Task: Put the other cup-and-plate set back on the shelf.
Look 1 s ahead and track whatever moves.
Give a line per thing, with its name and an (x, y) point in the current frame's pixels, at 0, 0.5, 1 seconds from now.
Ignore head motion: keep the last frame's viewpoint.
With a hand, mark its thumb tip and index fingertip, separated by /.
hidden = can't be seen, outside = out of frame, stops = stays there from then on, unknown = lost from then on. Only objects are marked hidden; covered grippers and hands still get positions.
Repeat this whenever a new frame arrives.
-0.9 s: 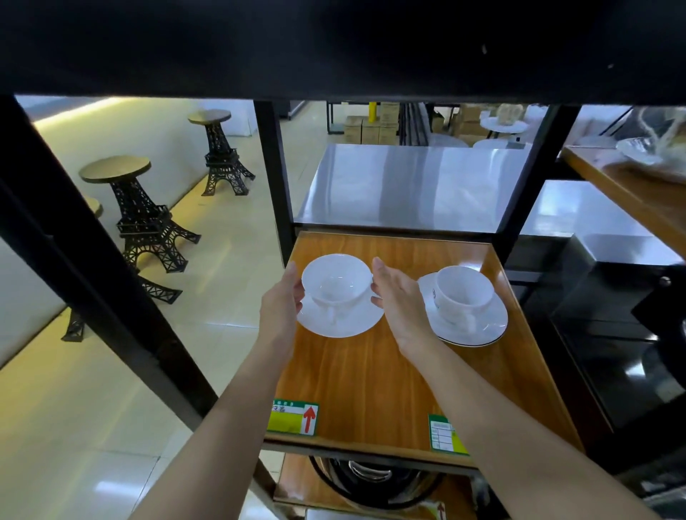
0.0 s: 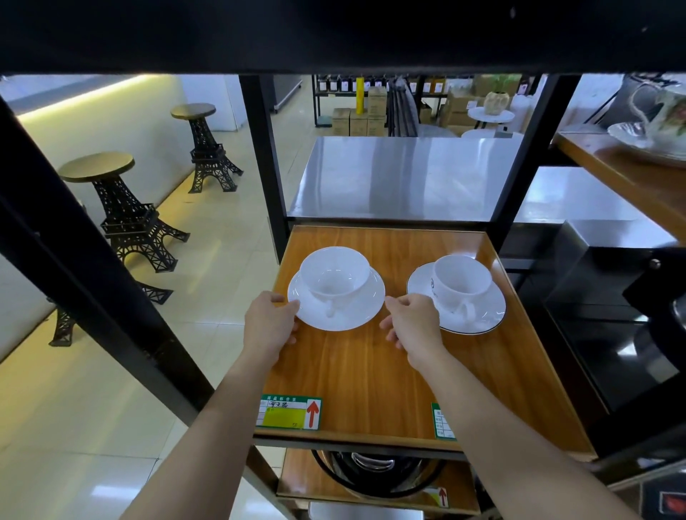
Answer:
right hand: (391, 294)/(385, 304) (367, 304)/(367, 296) (367, 302)/(367, 299)

